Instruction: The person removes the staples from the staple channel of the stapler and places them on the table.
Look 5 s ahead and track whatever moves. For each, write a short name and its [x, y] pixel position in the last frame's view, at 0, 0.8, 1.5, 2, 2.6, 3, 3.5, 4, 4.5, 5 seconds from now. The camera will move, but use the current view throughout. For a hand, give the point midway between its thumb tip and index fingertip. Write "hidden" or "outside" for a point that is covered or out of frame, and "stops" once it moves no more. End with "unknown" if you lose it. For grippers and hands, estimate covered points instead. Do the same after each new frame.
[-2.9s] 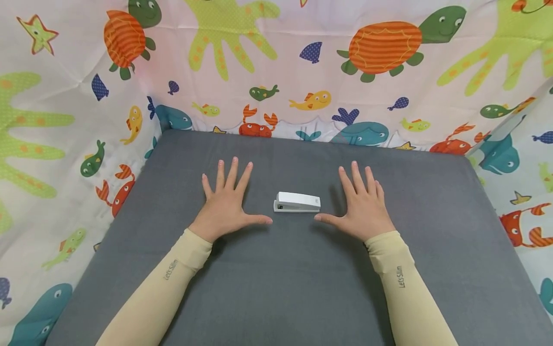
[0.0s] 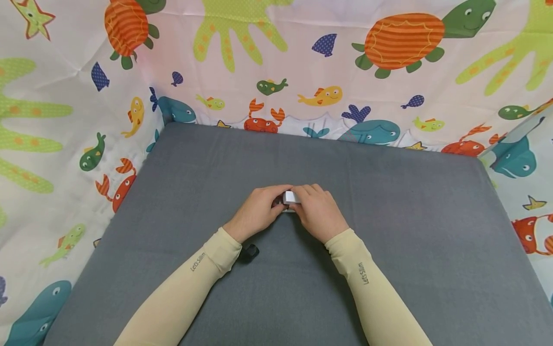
white stapler: [294, 201] [295, 201] [297, 202] [300, 203] [304, 203] [309, 202] [312, 202] [315, 202] [319, 202] [320, 201]
right hand: [293, 198] [296, 196] [301, 192] [306, 190] [313, 189] [319, 187] [329, 185] [337, 186] [344, 187] [351, 187]

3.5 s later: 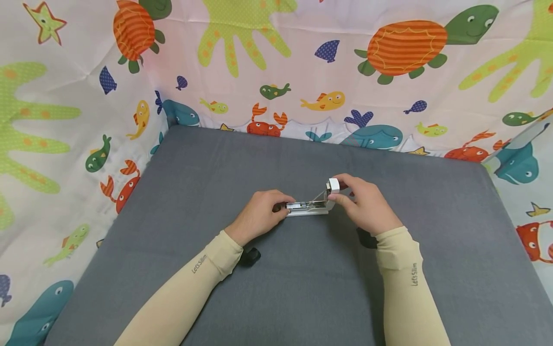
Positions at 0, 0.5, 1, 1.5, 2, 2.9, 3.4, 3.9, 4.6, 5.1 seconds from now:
right hand: [331, 190] [339, 190] [346, 191] [352, 192] [356, 194] [361, 198] [363, 179] [313, 198] [302, 207] [302, 207]

